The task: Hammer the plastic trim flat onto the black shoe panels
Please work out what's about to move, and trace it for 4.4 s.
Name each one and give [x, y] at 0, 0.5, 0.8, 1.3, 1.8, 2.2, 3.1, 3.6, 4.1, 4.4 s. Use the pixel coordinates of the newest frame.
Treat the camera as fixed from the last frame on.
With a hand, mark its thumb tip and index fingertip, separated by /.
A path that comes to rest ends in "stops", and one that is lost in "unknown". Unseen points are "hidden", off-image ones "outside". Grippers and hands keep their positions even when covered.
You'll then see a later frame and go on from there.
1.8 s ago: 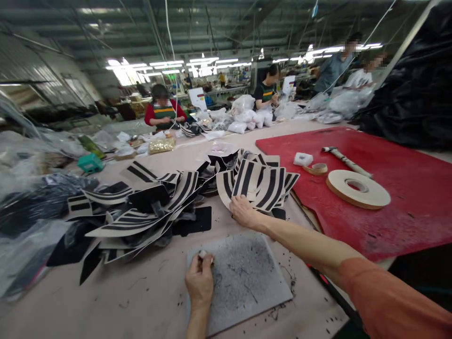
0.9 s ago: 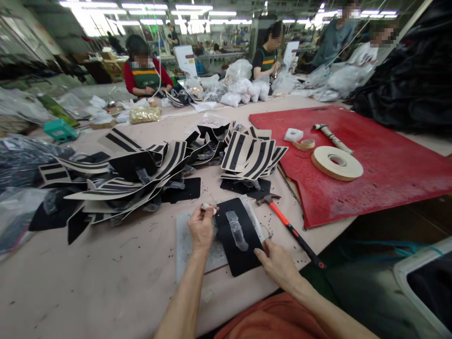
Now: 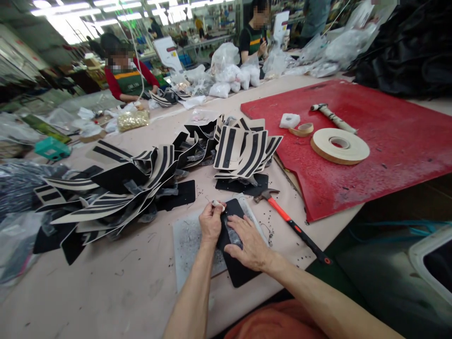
claw hammer with orange and black handle: [283, 214] [281, 211] [275, 208] [282, 145] [278, 209] [288, 215] [288, 215] [283, 209] [286, 216] [262, 216]
small white-wrapped metal punch: [218, 205] [220, 205] [222, 207] [223, 205] [223, 208] [219, 202] [220, 208] [227, 207] [234, 212] [235, 215]
black panel with striped back and plastic trim: [240, 243] [240, 242] [240, 242] [240, 242] [240, 242] [242, 243] [248, 247] stops
left hand: [220, 204]/[222, 204] [224, 207]/[227, 204] [226, 208]/[228, 206] [226, 209]/[229, 208] [227, 209]/[229, 208] [223, 203]/[222, 207] [225, 209]/[226, 207] [230, 207]/[231, 207] [238, 214]/[240, 211] [239, 215]/[240, 215]
right hand: [226, 248]/[226, 225] [287, 219]/[289, 217] [275, 215]/[279, 224] [267, 175]/[264, 180] [282, 215]/[288, 221] [233, 239]/[228, 239] [235, 233]/[238, 221] [269, 217]/[272, 208] [284, 218]/[286, 226] [267, 217]/[271, 218]

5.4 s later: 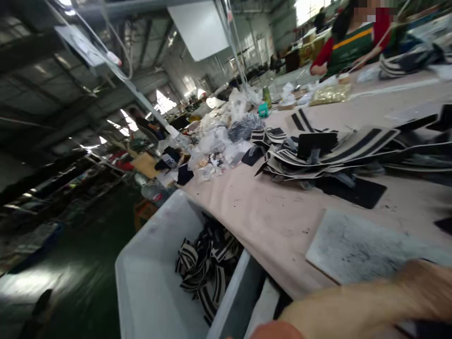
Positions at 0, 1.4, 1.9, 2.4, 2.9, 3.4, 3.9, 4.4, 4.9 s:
small white-wrapped metal punch: hidden [368, 236] [373, 237] [372, 237] outside outside outside outside outside

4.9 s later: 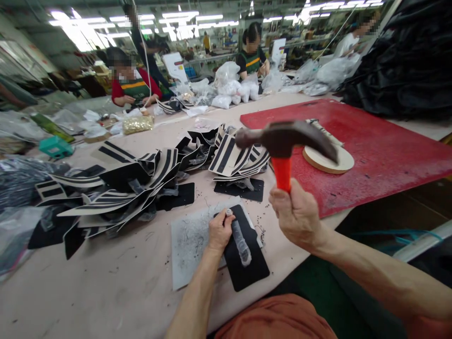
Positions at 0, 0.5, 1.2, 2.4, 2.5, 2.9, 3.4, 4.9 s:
claw hammer with orange and black handle: [282, 179] [278, 215] [284, 219] [284, 219] [284, 219] [284, 219] [282, 219] hidden
small white-wrapped metal punch: [229, 213] [229, 213] [191, 208] [226, 211] [227, 211] [228, 212] [232, 213] hidden
left hand: [231, 216]/[233, 215] [232, 216]/[234, 214] [196, 204]/[195, 206] [230, 212]/[230, 211] [230, 212]/[231, 211] [232, 213]/[232, 213] [236, 217]/[237, 216] unknown
right hand: [266, 200]/[267, 205] [278, 218]/[281, 221] [240, 235]/[237, 233] [236, 234]/[240, 236] [235, 235]/[240, 237] [235, 236]/[239, 236] [284, 224]/[285, 226] unknown

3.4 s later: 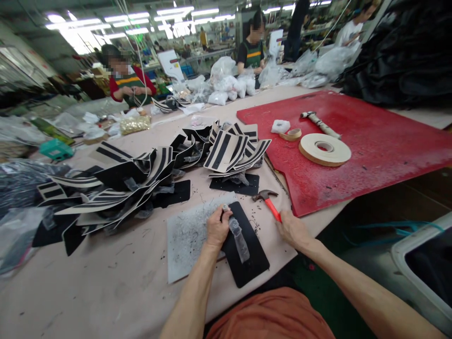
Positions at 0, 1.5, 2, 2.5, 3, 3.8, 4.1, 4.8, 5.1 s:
small white-wrapped metal punch: [225, 208] hidden hidden [174, 251] [189, 221] [186, 220] [187, 223] [214, 199] [215, 199]
black panel with striped back and plastic trim: [226, 153] [226, 153] [226, 153] [226, 153] [226, 153] [232, 135] [228, 223] [235, 234] [235, 234]

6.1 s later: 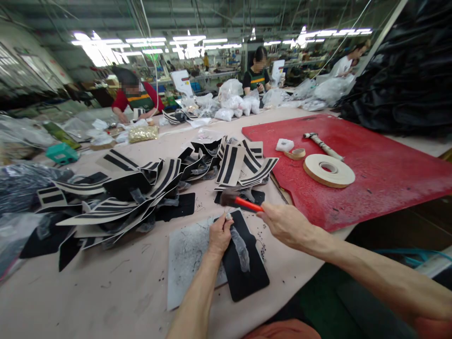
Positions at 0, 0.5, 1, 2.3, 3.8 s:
claw hammer with orange and black handle: [254, 207] [267, 214] [282, 227] [282, 227] [262, 213]
right hand: [259, 210]/[265, 213] [269, 222]/[274, 230] [244, 249]/[230, 245] [232, 246]/[236, 241] [268, 217]/[273, 221]

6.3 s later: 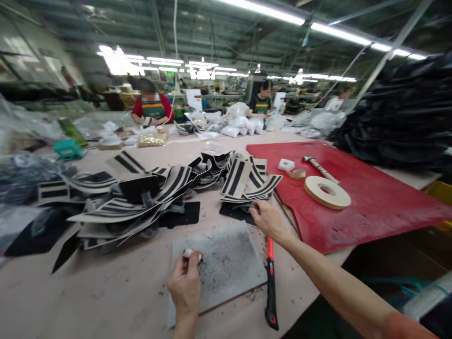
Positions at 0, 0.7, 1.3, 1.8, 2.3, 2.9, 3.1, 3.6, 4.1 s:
claw hammer with orange and black handle: [270, 252] [270, 252] [270, 252] [270, 252] [278, 246] [265, 233] [292, 193] [281, 241] [288, 247]
small white-wrapped metal punch: [189, 253] [202, 247] [204, 238] [227, 229] [231, 231] [235, 236] [235, 233] [235, 235] [219, 223]
black panel with striped back and plastic trim: [237, 179] [238, 177] [244, 269] [245, 275] stops
left hand: [194, 252]/[195, 254] [209, 247]/[208, 251] [208, 236]/[207, 236] [230, 229]/[230, 230] [235, 233]/[235, 233] [238, 237]/[239, 237] [239, 237]/[240, 236] [239, 237]/[240, 236] [223, 221]/[222, 225]
right hand: [252, 208]/[253, 206] [257, 195]/[255, 196] [257, 268]/[259, 275] [263, 271]/[268, 272] [274, 254]/[275, 255] [268, 234]/[272, 236] [278, 214]/[275, 218] [283, 242]/[285, 251] [242, 270]/[236, 270]

